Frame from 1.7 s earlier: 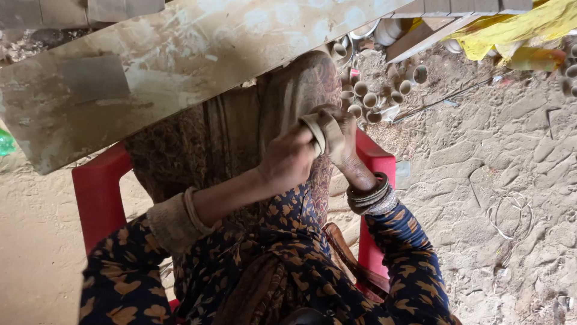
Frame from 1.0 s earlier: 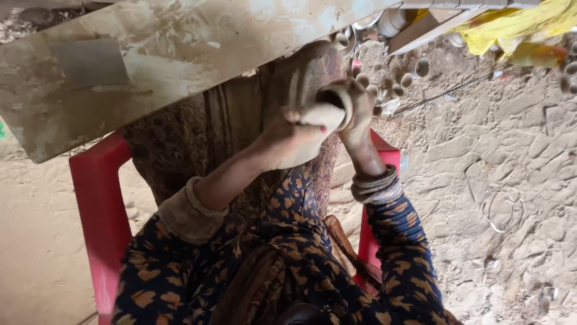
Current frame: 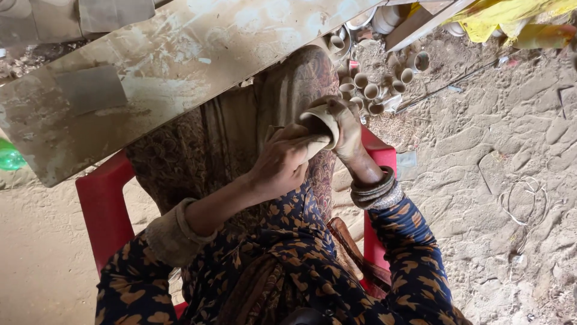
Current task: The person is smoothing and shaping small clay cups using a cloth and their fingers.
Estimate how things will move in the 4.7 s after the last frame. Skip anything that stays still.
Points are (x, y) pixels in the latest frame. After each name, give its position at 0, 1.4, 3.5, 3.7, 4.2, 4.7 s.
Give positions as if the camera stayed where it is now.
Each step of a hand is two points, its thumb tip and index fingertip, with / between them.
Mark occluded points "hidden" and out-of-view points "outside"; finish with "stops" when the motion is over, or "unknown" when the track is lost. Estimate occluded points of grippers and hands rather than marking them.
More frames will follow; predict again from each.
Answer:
beige sanding cloth: (307, 144) (257, 124) (319, 148) (302, 135) (303, 130) (306, 139)
left hand: (309, 153)/(326, 139) (257, 138)/(268, 106) (328, 146)/(328, 139) (318, 139)/(319, 133) (322, 130)/(327, 123) (314, 133)/(318, 133)
right hand: (334, 103)/(310, 108) (336, 113)/(324, 99) (321, 129)/(337, 113) (324, 117)/(316, 112) (325, 122)/(323, 103) (327, 114)/(313, 108)

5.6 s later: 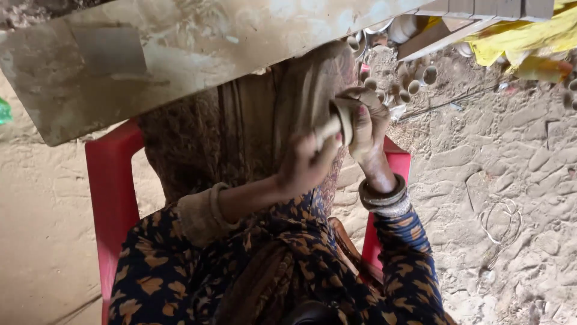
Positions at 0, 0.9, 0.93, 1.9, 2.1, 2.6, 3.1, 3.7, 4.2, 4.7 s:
small clay cup: (345, 121) (364, 123) (365, 125) (299, 139) (305, 154) (296, 137) (286, 139) (292, 140) (425, 70) (343, 87)
beige sanding cloth: (325, 133) (298, 101) (294, 101) (293, 148) (319, 160) (287, 151) (287, 146) (298, 136) (241, 63) (289, 84)
left hand: (336, 140)/(341, 137) (303, 109)/(312, 98) (297, 109)/(305, 95) (296, 111)/(315, 103) (323, 142)/(334, 116) (295, 117)/(313, 105) (303, 147)/(316, 129) (313, 135)/(325, 123) (239, 35)/(250, 26) (279, 65)/(297, 54)
right hand: (357, 107)/(340, 98) (381, 103)/(344, 112) (382, 105)/(343, 116) (298, 134)/(300, 120) (299, 138)/(293, 139) (289, 141)/(295, 132) (289, 141)/(286, 136) (287, 146)/(289, 153) (407, 74)/(427, 55) (352, 92)/(368, 76)

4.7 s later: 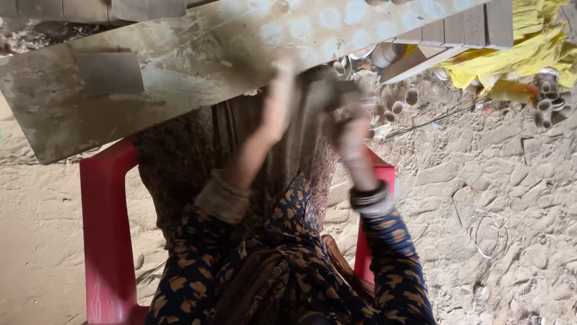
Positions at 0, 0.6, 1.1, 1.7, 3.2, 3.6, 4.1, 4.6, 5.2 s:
small clay cup: (335, 95) (362, 92) (310, 104) (358, 110) (333, 131) (333, 125) (353, 129) (354, 125) (341, 118)
beige sanding cloth: (285, 90) (247, 77) (295, 99) (253, 81) (296, 125) (291, 113) (277, 115) (291, 111) (324, 131)
left hand: (275, 73)/(292, 63) (246, 75)/(263, 81) (288, 94)/(296, 82) (235, 74)/(243, 61) (323, 157)/(333, 140) (320, 143)/(328, 132) (283, 129)/(294, 108) (311, 126)/(321, 109) (333, 142)/(338, 141)
right hand: (344, 99)/(359, 84) (336, 105)/(347, 85) (325, 105)/(331, 88) (377, 95)/(345, 92) (351, 112)/(326, 112) (334, 113)/(332, 106) (379, 109)/(349, 102) (382, 104)/(349, 100) (358, 109)/(339, 99)

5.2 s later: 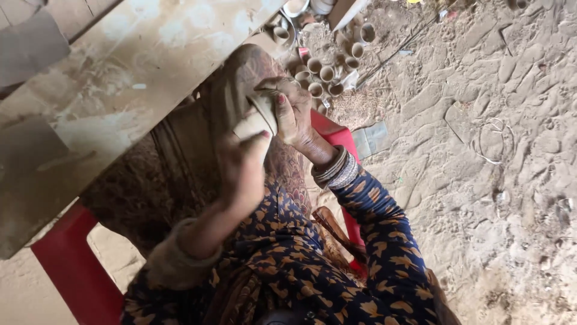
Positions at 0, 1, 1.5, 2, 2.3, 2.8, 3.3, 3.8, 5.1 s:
small clay cup: (264, 111) (265, 131) (265, 128) (288, 111) (277, 124) (268, 139) (265, 142) (251, 105) (244, 132)
beige sanding cloth: (252, 131) (235, 140) (217, 131) (182, 125) (214, 147) (228, 142) (243, 145) (207, 122) (195, 156)
left hand: (265, 139)/(272, 135) (269, 140)/(263, 129) (263, 142)/(262, 136) (191, 143)/(187, 114) (226, 151)/(213, 122) (249, 137)/(244, 105) (215, 109)/(227, 87) (187, 104)/(197, 81) (169, 152)/(192, 105)
right hand: (275, 97)/(256, 92) (261, 115)/(257, 108) (267, 98)/(252, 109) (303, 92)/(265, 107) (291, 99)/(259, 125) (267, 128)/(268, 125) (251, 137)/(247, 134) (260, 111)/(266, 84) (251, 154)/(263, 105)

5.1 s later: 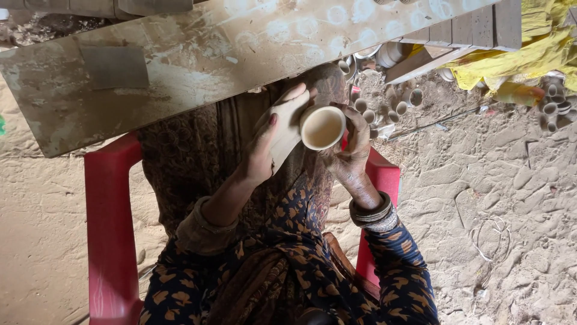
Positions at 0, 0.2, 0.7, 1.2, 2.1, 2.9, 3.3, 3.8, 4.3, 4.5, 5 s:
small clay cup: (322, 127) (326, 128) (324, 130) (336, 124) (343, 137) (333, 141) (354, 135) (326, 116) (323, 113) (306, 117) (297, 145)
beige sanding cloth: (287, 128) (289, 131) (288, 134) (286, 128) (279, 112) (319, 151) (267, 124) (285, 136) stops
left hand: (273, 115)/(301, 85) (276, 127)/(305, 90) (275, 131)/(301, 94) (280, 119)/(288, 92) (324, 152)/(334, 136) (324, 156)/(333, 146) (265, 128)/(267, 109) (283, 133)/(289, 114) (277, 128)/(283, 111) (269, 120)/(282, 103) (295, 132)/(293, 103)
right hand: (318, 148)/(350, 110) (322, 147)/(354, 113) (317, 152)/(330, 132) (338, 147)/(349, 114) (372, 116)/(340, 114) (348, 119)/(333, 122) (379, 116)/(333, 112) (355, 109)/(320, 108) (349, 111)/(320, 107) (327, 131)/(317, 126) (297, 156)/(293, 151)

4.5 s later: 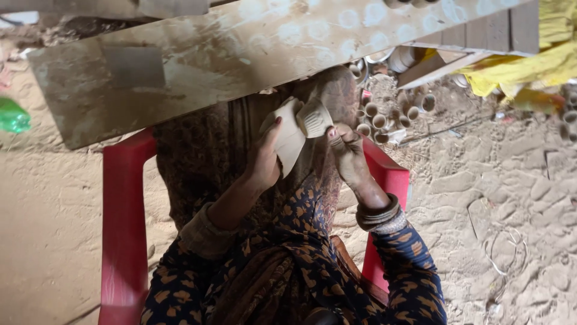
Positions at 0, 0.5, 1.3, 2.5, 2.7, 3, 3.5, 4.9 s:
small clay cup: (315, 118) (306, 146) (299, 138) (316, 142) (320, 148) (306, 136) (320, 147) (332, 98)
beige sanding cloth: (288, 135) (290, 136) (276, 117) (305, 141) (293, 135) (287, 154) (311, 144) (152, 86)
left hand: (278, 120)/(292, 104) (304, 132)/(302, 105) (293, 107)/(304, 99) (320, 148)/(320, 118) (323, 156)/(323, 130) (297, 131)/(307, 113) (322, 147)/(326, 118) (120, 62)/(148, 55)
right hand: (336, 133)/(326, 128) (305, 157)/(301, 151) (309, 155)/(303, 151) (313, 153)/(312, 145) (318, 149)/(316, 147) (309, 156)/(308, 148) (316, 151)/(315, 144) (335, 119)/(335, 123)

